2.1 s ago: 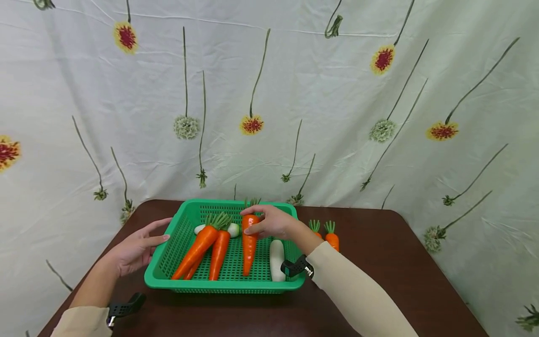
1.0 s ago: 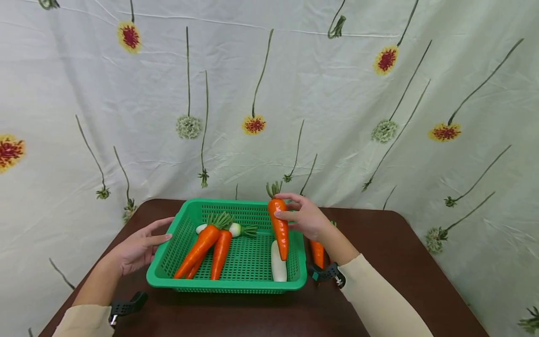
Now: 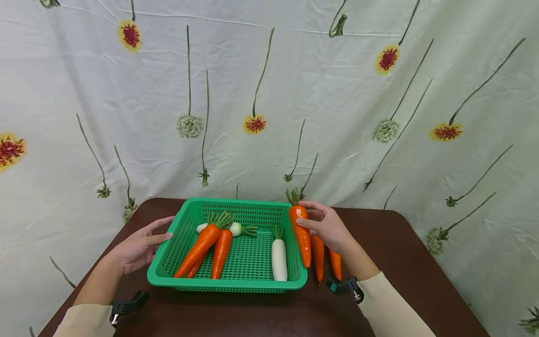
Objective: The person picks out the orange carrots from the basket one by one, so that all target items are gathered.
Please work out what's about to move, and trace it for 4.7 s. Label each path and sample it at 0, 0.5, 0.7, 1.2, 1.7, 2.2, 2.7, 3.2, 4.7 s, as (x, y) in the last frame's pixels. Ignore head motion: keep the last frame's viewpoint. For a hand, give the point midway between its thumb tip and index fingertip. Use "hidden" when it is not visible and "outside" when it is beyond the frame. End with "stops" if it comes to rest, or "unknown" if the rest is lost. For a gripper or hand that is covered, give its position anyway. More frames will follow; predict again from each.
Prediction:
orange carrot: (302, 234) (319, 236) (322, 238) (324, 239) (322, 242) (319, 239) (317, 240) (311, 239) hidden
right hand: (287, 211) (306, 213) (310, 215) (311, 218) (309, 222) (305, 221) (303, 221) (297, 221) (287, 229)

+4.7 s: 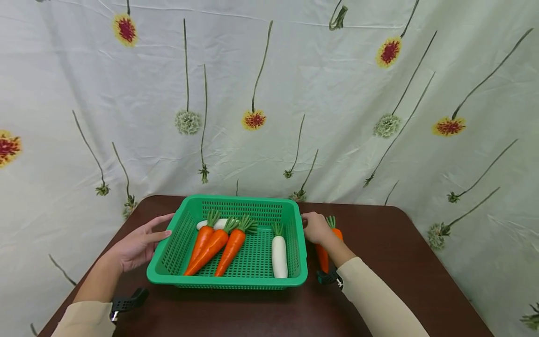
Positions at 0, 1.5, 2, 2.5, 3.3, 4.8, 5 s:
orange carrot: hidden (336, 236) (351, 238) (355, 244) (355, 247) (354, 242) (354, 242)
right hand: (287, 226) (323, 213) (336, 219) (339, 227) (339, 226) (258, 218) (250, 219)

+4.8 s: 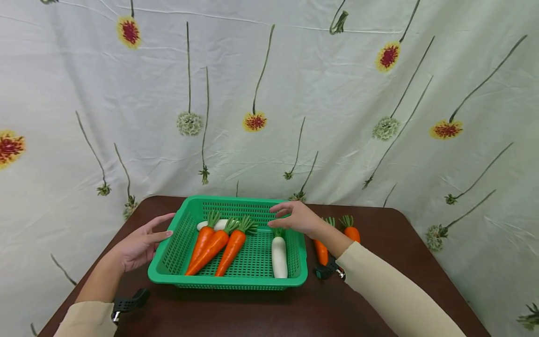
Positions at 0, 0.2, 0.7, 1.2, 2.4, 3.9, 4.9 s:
orange carrot: (232, 250) (232, 250) (232, 250) (232, 250) (230, 253) (246, 240) (293, 220)
right hand: (259, 219) (250, 219) (232, 226) (226, 230) (222, 238) (241, 220) (289, 199)

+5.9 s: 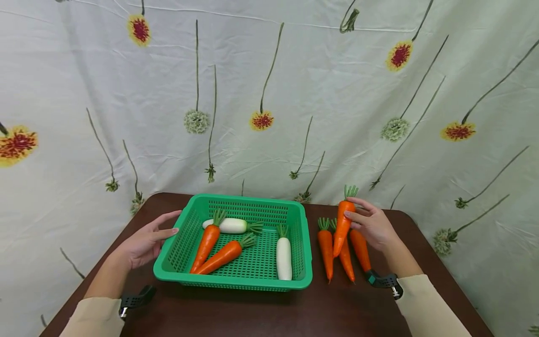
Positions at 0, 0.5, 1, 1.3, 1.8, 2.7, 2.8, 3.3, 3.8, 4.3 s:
orange carrot: (343, 227) (355, 232) (367, 238) (374, 243) (376, 249) stops
right hand: (333, 205) (347, 210) (357, 216) (360, 221) (361, 229) (363, 233) (362, 233) (356, 223) (334, 213) (307, 216)

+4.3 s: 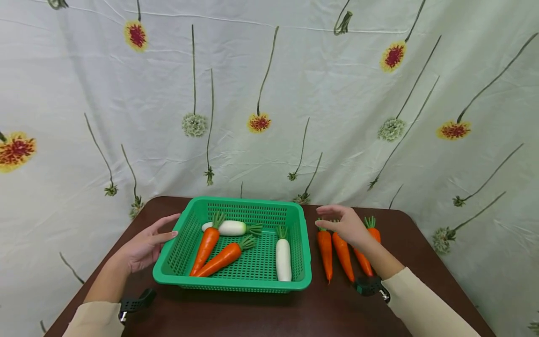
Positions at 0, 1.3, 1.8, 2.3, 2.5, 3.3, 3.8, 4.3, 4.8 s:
orange carrot: (221, 258) (221, 258) (221, 258) (221, 258) (221, 258) (217, 259) (217, 259) (217, 256) (228, 245)
right hand: (305, 217) (247, 230) (231, 238) (227, 243) (225, 246) (219, 248) (216, 250) (217, 244) (226, 228)

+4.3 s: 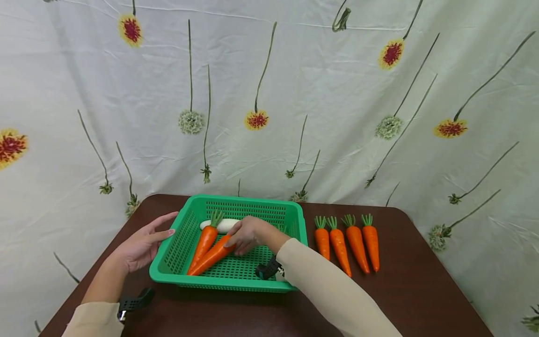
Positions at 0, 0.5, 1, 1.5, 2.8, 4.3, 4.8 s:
orange carrot: (214, 255) (226, 243) (243, 230) (265, 220) (314, 229) (380, 240) (388, 240)
right hand: (215, 242) (223, 226) (240, 211) (260, 199) (305, 203) (368, 217) (374, 219)

